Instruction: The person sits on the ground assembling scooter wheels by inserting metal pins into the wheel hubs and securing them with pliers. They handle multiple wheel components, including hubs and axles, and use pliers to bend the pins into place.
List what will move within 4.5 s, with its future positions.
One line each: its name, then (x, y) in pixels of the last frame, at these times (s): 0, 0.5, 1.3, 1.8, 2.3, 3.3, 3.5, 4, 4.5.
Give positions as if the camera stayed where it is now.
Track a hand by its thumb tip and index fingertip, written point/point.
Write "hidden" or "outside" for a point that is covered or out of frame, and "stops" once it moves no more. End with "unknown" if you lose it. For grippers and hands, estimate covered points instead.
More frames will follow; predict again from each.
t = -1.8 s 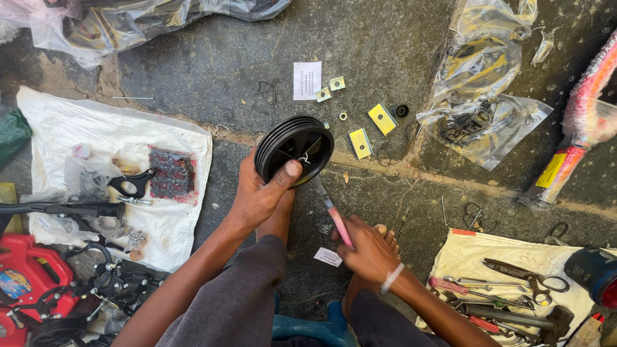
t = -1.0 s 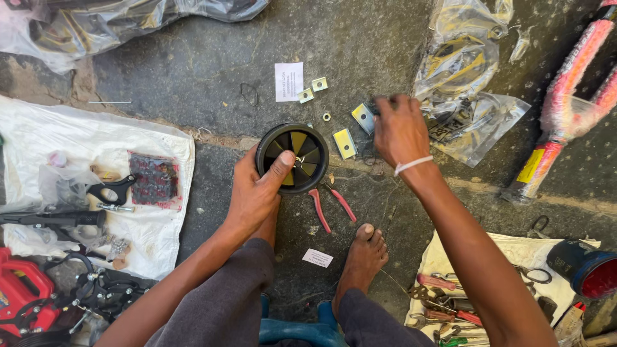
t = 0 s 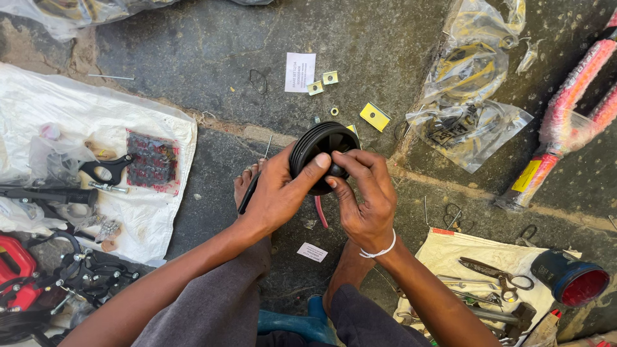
black training wheel with bracket: (324, 157) (310, 150) (300, 139) (308, 136) (320, 155) (153, 144) hidden hidden hidden
pink-handled pliers: (321, 207) (321, 207) (329, 166) (333, 165) (338, 169) (344, 173) stops
black hub cap: (336, 168) (317, 153) (309, 145) (304, 140) hidden hidden hidden hidden hidden
clear bag with black lettering: (469, 132) (469, 132) (469, 132) (469, 132) (469, 132) (469, 132) (469, 132) (469, 132) (503, 125)
left hand: (322, 159)/(328, 147) (304, 149)/(315, 145) (296, 142)/(304, 136) (278, 136)/(291, 151) (295, 193)/(309, 156) (273, 176)/(272, 163) (266, 171)/(262, 158) (278, 170)/(269, 158) (217, 175)/(216, 160)
right hand: (329, 178)/(338, 154) (352, 191)/(358, 177) (333, 202)/(343, 184) (329, 195)/(344, 186) (323, 208)/(334, 154) (359, 201)/(363, 191) (369, 204)/(375, 197) (442, 158)/(447, 156) (471, 139)/(491, 117)

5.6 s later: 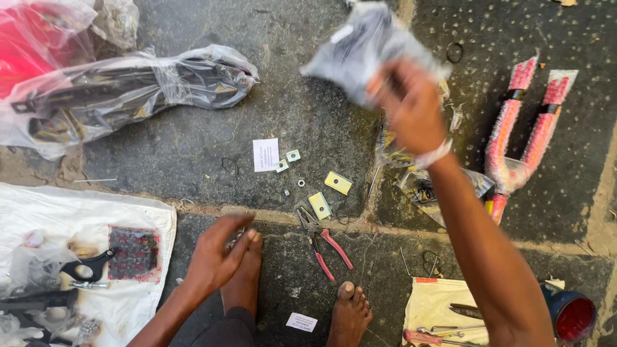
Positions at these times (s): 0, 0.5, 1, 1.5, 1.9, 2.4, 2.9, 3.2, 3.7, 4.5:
large metal plate with hole: (320, 205) (320, 205) (320, 205) (320, 205) (326, 185) (302, 192) (270, 210) (271, 221) hidden hidden
large metal plate with hole: (337, 182) (337, 182) (337, 182) (337, 182) (337, 182) (337, 182) (324, 182) (274, 217) hidden hidden
small metal clip plate: (281, 166) (281, 166) (281, 166) (266, 187) (253, 205) (276, 214) hidden hidden hidden hidden
small metal clip plate: (293, 155) (293, 155) (293, 155) (284, 152) (246, 193) (273, 203) hidden hidden hidden hidden
clear trainer wheel bag: (371, 56) (280, 263) (301, 282) stops
left hand: (249, 236)/(248, 214) (240, 255)/(271, 232) (297, 270)/(297, 250) (282, 167)/(288, 149) (240, 179)/(255, 190) (259, 186)/(280, 193) (247, 189)/(274, 198) (252, 193)/(275, 202) (251, 227)/(244, 223) (236, 245)/(240, 220)
right hand: (377, 82)/(382, 78) (324, 221)/(320, 212) (288, 202)/(280, 184) (328, 196)/(340, 197) (332, 186)/(337, 187) (306, 199)/(314, 195) (315, 192)/(328, 200) (278, 223)/(281, 217) (307, 229)/(307, 218) (332, 228)/(334, 218)

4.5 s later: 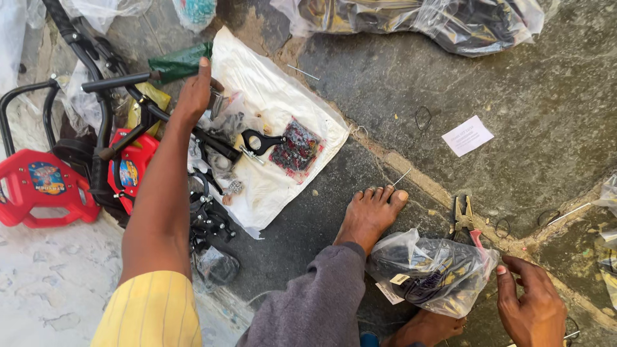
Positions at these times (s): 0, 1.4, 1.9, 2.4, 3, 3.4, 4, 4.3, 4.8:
clear trainer wheel bag: (431, 273) (431, 273) (467, 246) (489, 215) (478, 213) (476, 215) (484, 216) stops
thin metal pin: (569, 213) (569, 213) (569, 213) (569, 213) (566, 234) (564, 249) hidden hidden hidden
left hand: (382, 212)/(399, 193) (416, 270)/(416, 244) (433, 255)/(419, 257) (450, 215)/(439, 211) (420, 209)/(416, 203) (414, 217)/(413, 203) (431, 224)/(430, 227) (433, 229)/(422, 233) (420, 224)/(414, 221)
right hand: (502, 267)/(507, 258) (524, 312)/(526, 307) (478, 260)/(494, 254) (586, 238)/(592, 248) (574, 228)/(597, 225) (596, 244)/(587, 244) (456, 245)/(459, 244) (446, 245)/(447, 246) (458, 243)/(456, 245)

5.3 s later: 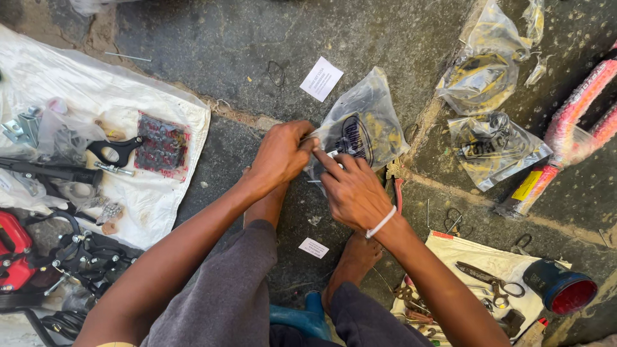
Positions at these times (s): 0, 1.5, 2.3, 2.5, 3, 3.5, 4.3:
clear trainer wheel bag: (359, 128) (337, 139) (354, 114) (361, 119) (357, 146) (363, 175) (368, 159)
black spoked training wheel: hidden hidden (369, 113) (370, 122) (361, 108) (345, 121) (297, 71)
black spoked training wheel: hidden hidden hidden hidden (335, 100) (311, 88) (272, 67)
bent black wheel bracket: hidden hidden (379, 130) (398, 129) (374, 143) (354, 155) (315, 45)
bent black wheel bracket: hidden hidden (339, 106) (361, 89) (331, 85) (313, 116) (256, 94)
left hand: (316, 142)/(309, 138) (319, 106)/(315, 101) (303, 88)/(289, 71) (371, 135)/(357, 91) (351, 119)/(350, 97) (341, 139)/(339, 125) (301, 92)/(298, 84)
right hand: (332, 192)/(333, 185) (397, 162)/(415, 152) (416, 121)/(422, 138) (414, 122)/(416, 127) (416, 136)/(405, 141) (409, 128)/(407, 147) (414, 197)/(407, 193)

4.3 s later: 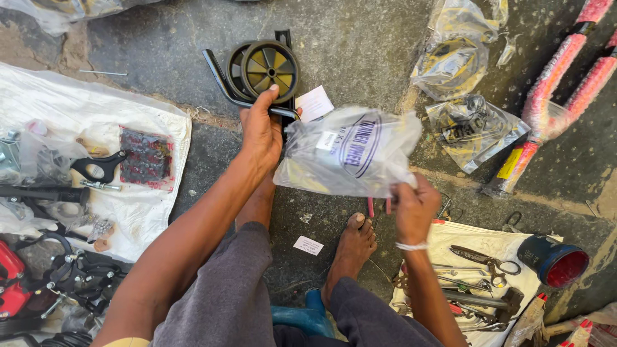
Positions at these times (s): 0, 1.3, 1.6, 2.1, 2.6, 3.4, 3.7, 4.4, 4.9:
black spoked training wheel: (270, 71) (322, 55) stops
black spoked training wheel: (246, 69) (277, 66) stops
bent black wheel bracket: (283, 43) (307, 99) stops
bent black wheel bracket: (231, 96) (307, 115) stops
small clear hardware packet: hidden (367, 116) (368, 132) (339, 168) (327, 186) (322, 149) (332, 156) (324, 157) (323, 151)
bunch of metal mounting plates: hidden (368, 118) (367, 137) (342, 174) (334, 165) (324, 153) (332, 158) (321, 159) (322, 153)
left hand: (275, 91)/(272, 83) (268, 165)/(264, 153) (306, 154)/(304, 140) (341, 171)/(344, 157) (339, 156)/(335, 169) (314, 117)/(320, 130) (326, 123)/(331, 140) (323, 129)/(320, 146) (318, 131)/(321, 148)
right hand: (397, 183)/(389, 180) (442, 129)/(445, 127) (379, 126)/(388, 118) (372, 171)/(372, 166) (324, 201)/(333, 206) (336, 199)/(342, 186) (342, 174)/(348, 159) (331, 166)/(333, 158) (339, 130)/(337, 127)

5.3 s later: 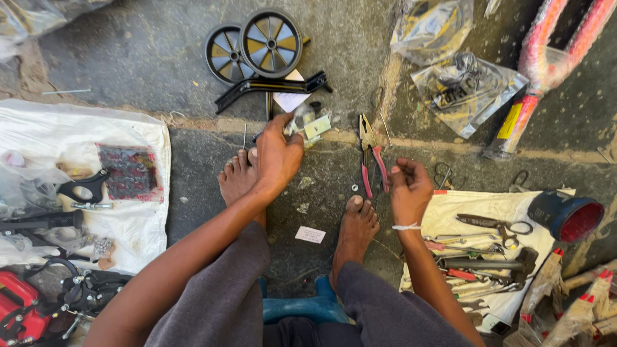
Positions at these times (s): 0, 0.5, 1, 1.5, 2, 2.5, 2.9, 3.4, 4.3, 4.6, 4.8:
black spoked training wheel: (271, 43) (271, 43) (271, 43) (271, 43) (271, 43) (271, 43) (271, 43) (271, 43) (316, 129) (325, 135) (318, 136)
bent black wheel bracket: (273, 86) (273, 86) (273, 86) (266, 88) (222, 108) (233, 139) (224, 147) (218, 147) (279, 150) (279, 156) (294, 157)
small clear hardware packet: (301, 125) (286, 145) (229, 108) hidden hidden hidden hidden hidden hidden hidden hidden
black hub cap: hidden (316, 106) (316, 106) (316, 106) (326, 104) (335, 101) (335, 109) hidden hidden hidden hidden
black hub cap: hidden (311, 117) (311, 117) (311, 117) (324, 117) (337, 118) (343, 119) hidden hidden hidden hidden
left hand: (296, 135)/(290, 118) (278, 140)/(285, 122) (204, 111)/(193, 88) (283, 112)/(289, 93) (235, 112)/(213, 73) (244, 138)/(229, 109) (233, 138)/(214, 109) (232, 145)/(211, 112) (281, 168)/(279, 124) (286, 172)/(284, 128) (295, 178)/(299, 136)
right hand: (386, 167)/(389, 160) (339, 182)/(339, 168) (338, 131)/(341, 119) (347, 103)/(352, 92) (322, 130)/(307, 113) (332, 118)/(336, 96) (340, 119)/(341, 102) (323, 95)/(327, 73) (325, 168)/(330, 75) (327, 178)/(343, 81) (313, 184)/(330, 84)

